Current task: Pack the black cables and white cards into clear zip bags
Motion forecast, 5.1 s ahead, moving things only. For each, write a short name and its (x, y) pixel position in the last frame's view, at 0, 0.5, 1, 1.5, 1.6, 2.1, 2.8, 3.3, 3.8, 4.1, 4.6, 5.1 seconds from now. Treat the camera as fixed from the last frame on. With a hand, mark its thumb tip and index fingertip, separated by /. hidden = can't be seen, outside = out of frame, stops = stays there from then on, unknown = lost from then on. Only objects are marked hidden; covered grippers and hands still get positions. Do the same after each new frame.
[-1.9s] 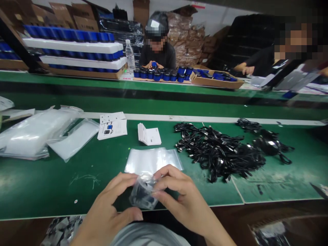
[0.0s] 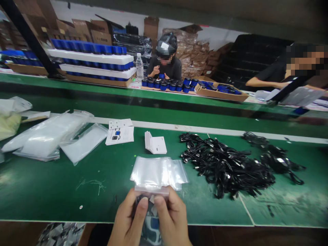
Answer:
clear zip bag with cable and card: (152, 215) (149, 224) hidden hidden hidden hidden hidden hidden hidden hidden hidden hidden
clear zip bag: hidden hidden (152, 172) (150, 174) (148, 178) (144, 181) (136, 200) (140, 191) (133, 178) (128, 177) (129, 178) (128, 157)
white printed card: hidden hidden hidden hidden hidden hidden hidden hidden (157, 145) (157, 145) (158, 144) (135, 188)
left hand: (146, 196)/(149, 195) (146, 199)/(146, 211) unknown
right hand: (156, 194)/(152, 204) (153, 202)/(151, 215) (155, 186)/(154, 172) (161, 183)/(153, 182) (160, 192)/(151, 188) (159, 183)/(164, 188) (139, 202)/(136, 208) (149, 201)/(141, 202) (150, 185)/(149, 194) (151, 139)/(154, 135) (153, 136)/(152, 136) (143, 184)/(135, 188)

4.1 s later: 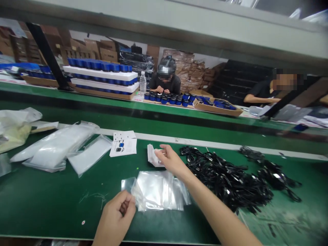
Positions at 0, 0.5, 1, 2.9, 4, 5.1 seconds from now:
clear zip bag: (132, 191) (133, 191) (133, 170) (136, 195) (130, 186) (139, 186)
white printed card: (160, 158) (161, 157) (140, 202) (132, 191) (129, 185) (136, 180)
coiled black cable: hidden hidden hidden hidden (161, 205) (144, 197)
left hand: (134, 199)/(130, 213) (135, 198)/(131, 212) (130, 178)/(129, 188) (150, 204)/(147, 212) (141, 199)/(142, 203) (144, 211)/(150, 214)
right hand: (155, 152)/(158, 148) (156, 149)/(155, 149) (149, 198)/(140, 202) (190, 168)/(182, 165) (160, 205)/(158, 210) (154, 206)/(148, 211)

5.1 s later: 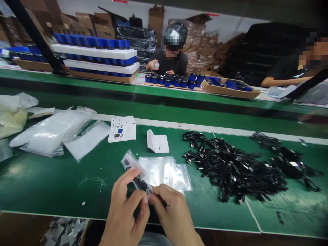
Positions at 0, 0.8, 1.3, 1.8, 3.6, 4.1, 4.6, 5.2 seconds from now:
clear zip bag: (136, 172) (139, 202) (143, 201) (143, 209) (145, 221) hidden hidden hidden
white printed card: (132, 166) (135, 206) (142, 207) (142, 213) (145, 231) hidden hidden hidden
coiled black cable: (140, 183) (138, 202) (144, 201) (145, 208) (146, 224) hidden hidden hidden
clear zip bag: hidden hidden hidden hidden hidden (151, 172) (148, 176) (135, 191)
left hand: (140, 197)/(146, 200) (146, 196)/(144, 196) (137, 187)/(136, 197) (143, 192)/(144, 201) (148, 192)/(147, 206) unknown
right hand: (151, 192)/(145, 197) (154, 195)/(152, 188) (160, 189)/(160, 200) (155, 193)/(154, 202) (153, 193)/(152, 209) (148, 187)/(146, 175) (153, 186)/(142, 183) (150, 187)/(152, 194)

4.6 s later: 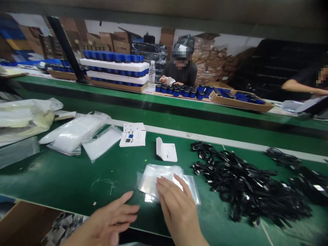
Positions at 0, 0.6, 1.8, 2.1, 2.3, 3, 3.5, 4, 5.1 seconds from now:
clear zip bag: (158, 182) (145, 195) (151, 203) (150, 205) (148, 205) (142, 193) (140, 189) (135, 189) (134, 171)
white printed card: hidden hidden (170, 152) (170, 152) (170, 152) (170, 152) (170, 152) (167, 151) (143, 204)
left hand: (122, 220)/(136, 191) (134, 189)/(130, 177) (152, 212)/(159, 205) (152, 210)/(159, 213) (152, 210)/(156, 220) (150, 198)/(149, 209) (142, 200)/(141, 213) (139, 196)/(135, 209) (132, 177)/(132, 186)
right hand: (162, 192)/(152, 188) (160, 193)/(161, 201) (151, 203)/(151, 210) (151, 205)/(152, 212) (153, 208)/(152, 214) (159, 214)/(149, 199) (160, 194)/(154, 198) (161, 155)/(163, 151) (145, 200)/(140, 202)

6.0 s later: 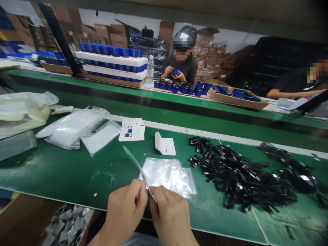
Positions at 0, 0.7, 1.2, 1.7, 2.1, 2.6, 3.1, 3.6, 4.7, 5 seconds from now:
clear zip bag: (137, 169) (138, 185) (141, 178) (140, 178) (139, 177) (136, 177) (143, 175) (147, 177) (157, 202) (157, 204)
white printed card: (147, 186) (138, 185) (138, 175) (137, 175) (136, 175) (133, 175) (140, 169) (144, 173) (155, 207) (155, 208)
coiled black cable: hidden hidden hidden (207, 154) (164, 189) (166, 187) (160, 190) (152, 184) (157, 202) (157, 203)
left hand: (143, 186)/(144, 195) (146, 207)/(148, 216) (152, 186)/(152, 195) (152, 184)/(151, 194) (152, 182)/(152, 192) (150, 188)/(152, 192) (147, 188)/(149, 193) (152, 198)/(156, 202) (150, 185)/(151, 190) (148, 185)/(148, 196)
right hand: (155, 192)/(150, 196) (147, 194)/(144, 198) (182, 173)/(176, 169) (202, 157)/(200, 156) (160, 185)/(159, 185) (169, 186)/(162, 182) (164, 188)/(161, 188) (157, 188)/(155, 192) (169, 192)/(171, 202) (169, 195)/(172, 206)

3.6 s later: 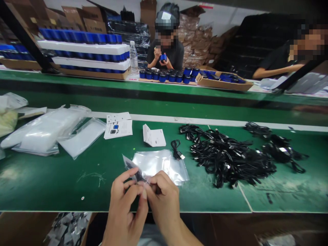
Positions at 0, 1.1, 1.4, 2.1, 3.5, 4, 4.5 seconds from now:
clear zip bag: (135, 173) (144, 197) (145, 198) (144, 199) (138, 209) hidden hidden
white printed card: (132, 169) (143, 201) (144, 202) (145, 213) (136, 216) hidden hidden
coiled black cable: (140, 179) (144, 197) (145, 197) (145, 205) (137, 210) hidden hidden
left hand: (141, 193)/(145, 196) (135, 181)/(138, 186) (136, 180)/(136, 191) (139, 180)/(140, 180) (137, 184)/(139, 193) unknown
right hand: (146, 182)/(145, 186) (156, 185)/(159, 194) (157, 187)/(161, 198) (146, 182)/(144, 190) (142, 192)/(145, 203) (150, 181)/(146, 177) (149, 185)/(145, 182)

